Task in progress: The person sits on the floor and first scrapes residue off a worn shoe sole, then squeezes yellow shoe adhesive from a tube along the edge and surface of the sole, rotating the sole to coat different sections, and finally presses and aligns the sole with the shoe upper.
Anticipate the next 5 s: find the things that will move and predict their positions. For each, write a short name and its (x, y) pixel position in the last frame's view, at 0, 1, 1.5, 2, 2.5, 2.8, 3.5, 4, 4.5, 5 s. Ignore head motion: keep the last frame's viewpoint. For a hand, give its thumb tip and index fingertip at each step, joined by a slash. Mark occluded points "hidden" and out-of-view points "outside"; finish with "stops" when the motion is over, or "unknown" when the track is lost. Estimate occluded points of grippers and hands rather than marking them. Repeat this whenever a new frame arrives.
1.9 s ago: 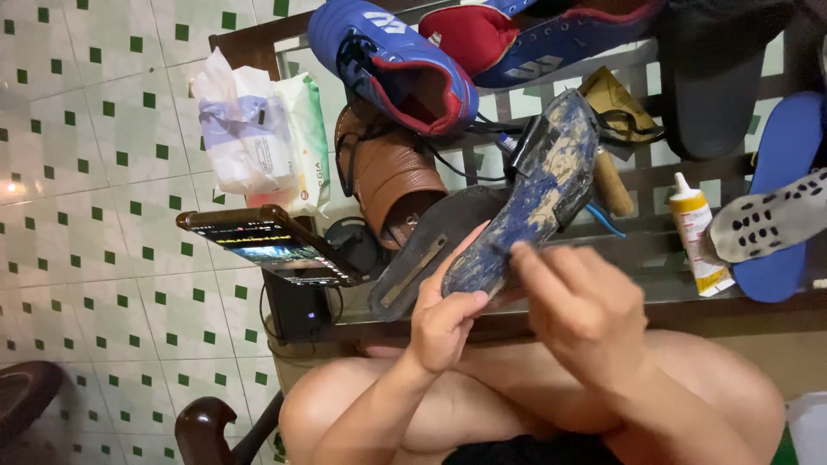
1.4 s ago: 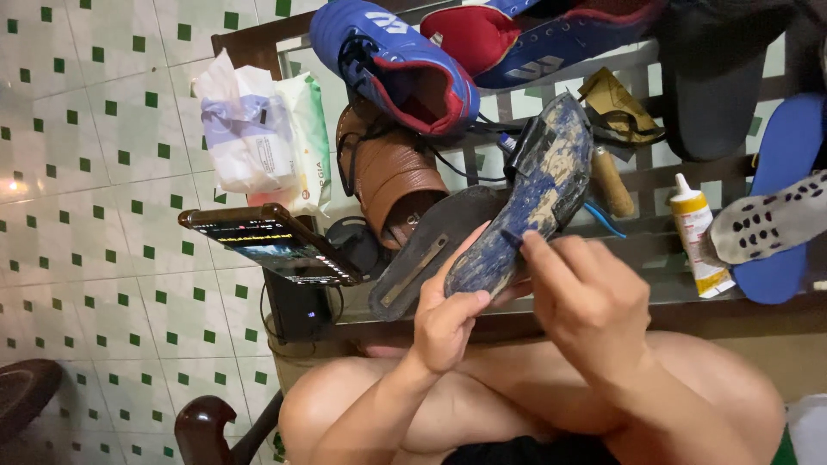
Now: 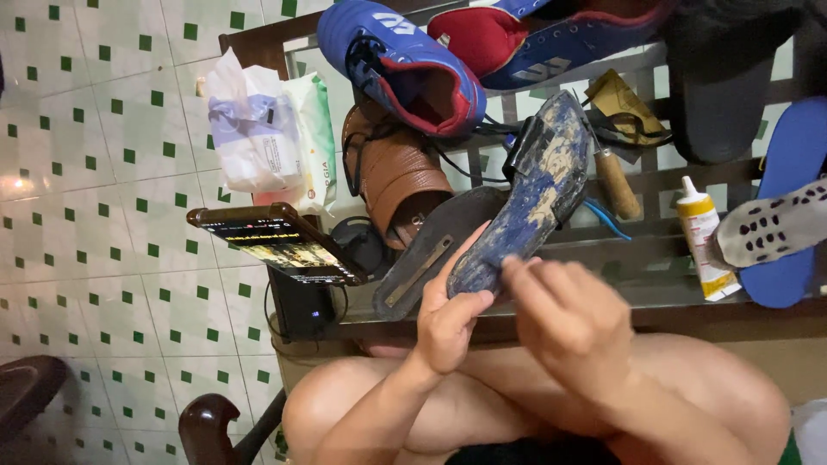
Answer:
black sandal with worn blue underside: (530, 198) (509, 189) (517, 188) (526, 193) (530, 196) (533, 195) (538, 203) (537, 205) (481, 180) (480, 174)
blue and white toothbrush: (603, 218) (603, 218) (603, 218) (603, 218) (603, 218) (603, 218) (603, 218) (603, 218) (603, 218) (568, 187)
dark reddish sandpaper strip: (496, 264) (507, 242) (494, 259) (523, 229) (517, 235) (513, 244) (543, 220) (538, 226) (510, 235) hidden
left hand: (481, 297)/(492, 228) (480, 281)/(481, 217) (481, 287)/(487, 222) (482, 288)/(491, 225) (480, 293)/(495, 228) (481, 290)/(495, 226) (480, 297)/(499, 231) (482, 294)/(499, 229) (451, 276)/(451, 208) (448, 271)/(452, 208)
right hand: (528, 280)/(509, 258) (530, 252)/(516, 232) (522, 259)/(506, 250) (546, 246)/(535, 226) (544, 245)/(534, 226) (539, 256)/(525, 240) (573, 237)/(554, 213) (564, 241)/(549, 220) (543, 248)/(540, 233) (567, 206)/(578, 192)

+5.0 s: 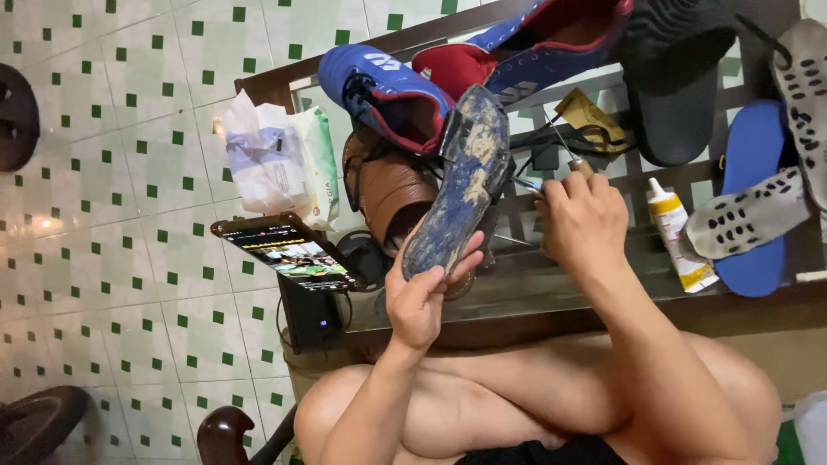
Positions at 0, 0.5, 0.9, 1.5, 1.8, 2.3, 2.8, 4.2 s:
black sandal with worn blue underside: (460, 183) (462, 186) (474, 185) (483, 190) (488, 193) (497, 198) (483, 195) (539, 230)
blue and white toothbrush: (534, 189) (554, 229) (534, 216) (514, 236) (576, 170) (592, 154) (537, 227) (721, 173)
left hand: (436, 270)/(438, 215) (438, 269)/(439, 211) (444, 276)/(446, 217) (446, 278)/(452, 223) (444, 281)/(452, 223) (448, 285)/(459, 227) (437, 283)/(449, 229) (425, 300)/(446, 226)
right hand: (546, 210)/(553, 196) (568, 242)/(565, 225) (544, 224)/(536, 214) (534, 243)/(527, 233) (577, 183)/(577, 176) (593, 157)/(599, 158) (551, 229)/(547, 218) (666, 208)/(670, 219)

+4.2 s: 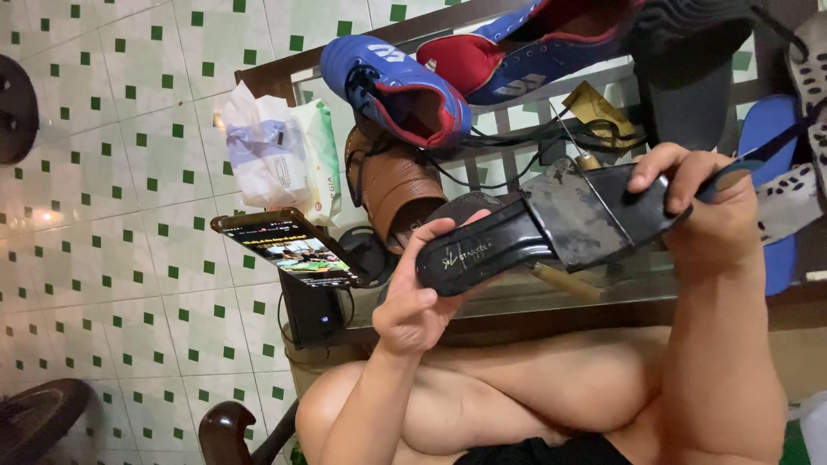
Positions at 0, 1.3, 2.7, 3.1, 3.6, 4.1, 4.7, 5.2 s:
black sandal with worn blue underside: (545, 226) (487, 259) (525, 237) (532, 259) (548, 212) (546, 220) stops
detached dark gray sole: (455, 211) (455, 211) (455, 211) (455, 211) (455, 211) (422, 314) (484, 274) (483, 309)
blue and white toothbrush: (737, 168) (637, 164) (628, 175) (625, 209) (597, 205) (587, 208) (609, 226) (609, 226)
left hand: (428, 298)/(450, 222) (458, 294)/(516, 251) (535, 326)/(514, 269) (547, 345)/(518, 292) (592, 298)/(553, 263) (496, 212)/(492, 204) (462, 188)/(454, 203) (476, 268)/(483, 232)
right hand: (677, 204)/(680, 216) (599, 169)/(603, 158) (652, 215)/(647, 215) (649, 257)/(660, 255) (612, 261)/(618, 246) (610, 252)/(610, 238) (474, 274)/(468, 252) (505, 258)/(483, 256)

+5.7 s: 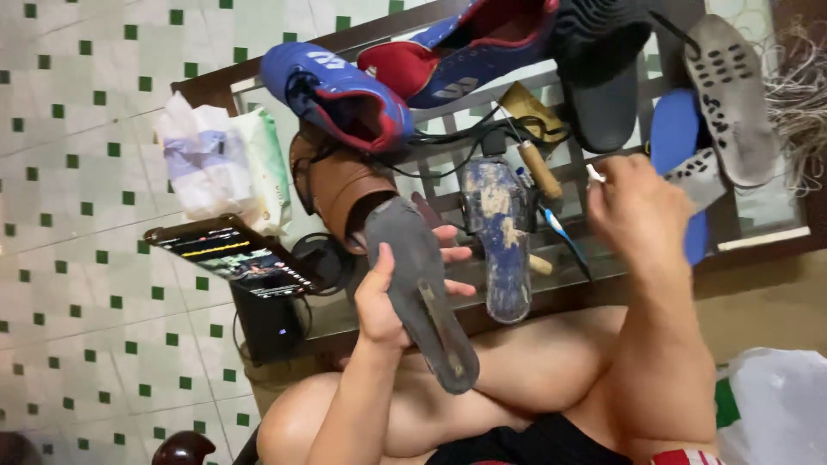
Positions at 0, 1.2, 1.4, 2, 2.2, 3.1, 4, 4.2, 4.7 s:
detached dark gray sole: (419, 287) (417, 247) (417, 247) (417, 247) (417, 247) (417, 247) (421, 258) (423, 258) (433, 266)
yellow and white adhesive tube: (600, 182) (504, 300) (501, 341) (496, 338) (491, 329) (496, 292) (551, 197) (549, 196) (620, 246)
small white tube cap: (592, 171) (546, 266) (536, 287) (536, 274) (546, 253) (583, 174) stops
left hand: (379, 242)/(434, 222) (523, 315)/(509, 286) (532, 352)/(528, 334) (526, 344)/(524, 325) (522, 330)/(516, 315) (443, 265)/(475, 264) (402, 242)/(371, 218) (410, 234)/(369, 211) (412, 239)/(424, 209)
right hand: (588, 187)/(595, 176) (506, 269)/(529, 270) (534, 291)/(539, 282) (543, 268)/(544, 261) (593, 189)/(590, 181) (477, 286)/(454, 270) (550, 182)/(533, 196) (553, 181)/(531, 192) (570, 208)/(591, 185)

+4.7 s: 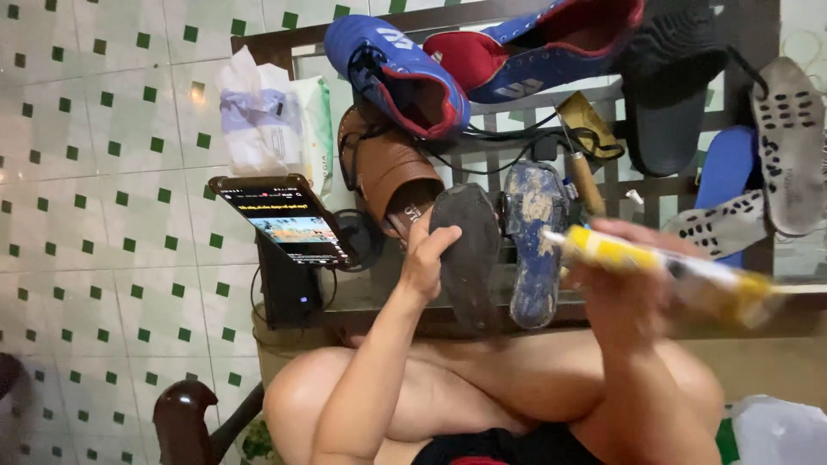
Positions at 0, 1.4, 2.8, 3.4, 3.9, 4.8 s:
detached dark gray sole: (469, 258) (501, 315) stops
yellow and white adhesive tube: (665, 271) (608, 299) (596, 295) stops
left hand: (456, 227)/(472, 200) (449, 262)/(516, 262) (452, 264)/(513, 257) stops
right hand: (632, 224)/(656, 205) (546, 284)/(572, 258) (538, 272)/(564, 250) (537, 274)/(562, 251) (538, 266)/(564, 248) (539, 275)/(565, 252)

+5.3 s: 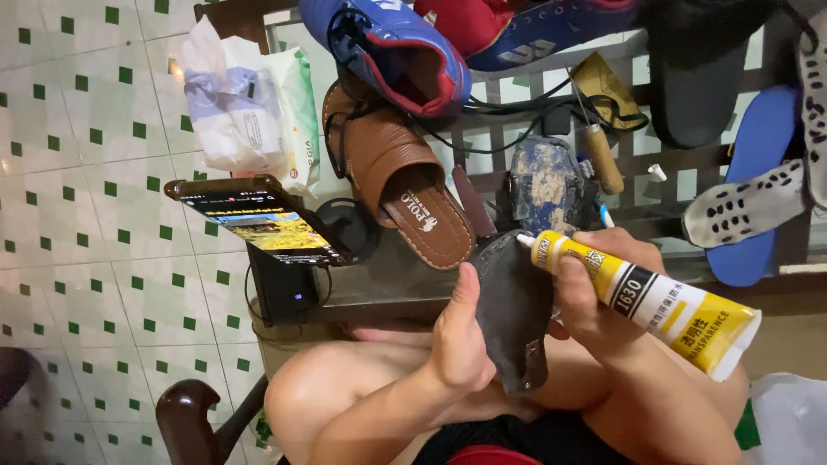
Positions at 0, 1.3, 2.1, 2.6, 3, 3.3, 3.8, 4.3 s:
yellow and white adhesive tube: (634, 292) (642, 293) (617, 307) (600, 307) (613, 307) (623, 302) (630, 297) (620, 304)
left hand: (457, 264)/(541, 257) (457, 262)/(544, 261) (465, 266)/(528, 255) (466, 281)/(507, 247) (476, 268)/(514, 246) (469, 267)/(517, 243) (472, 266)/(524, 246) (473, 263)/(527, 244)
right hand: (571, 260)/(604, 240) (579, 261)/(611, 241) (549, 273)/(582, 250) (535, 274)/(560, 257) (549, 275)/(574, 256) (558, 271)/(588, 250) (566, 265)/(597, 245) (557, 273)/(588, 252)

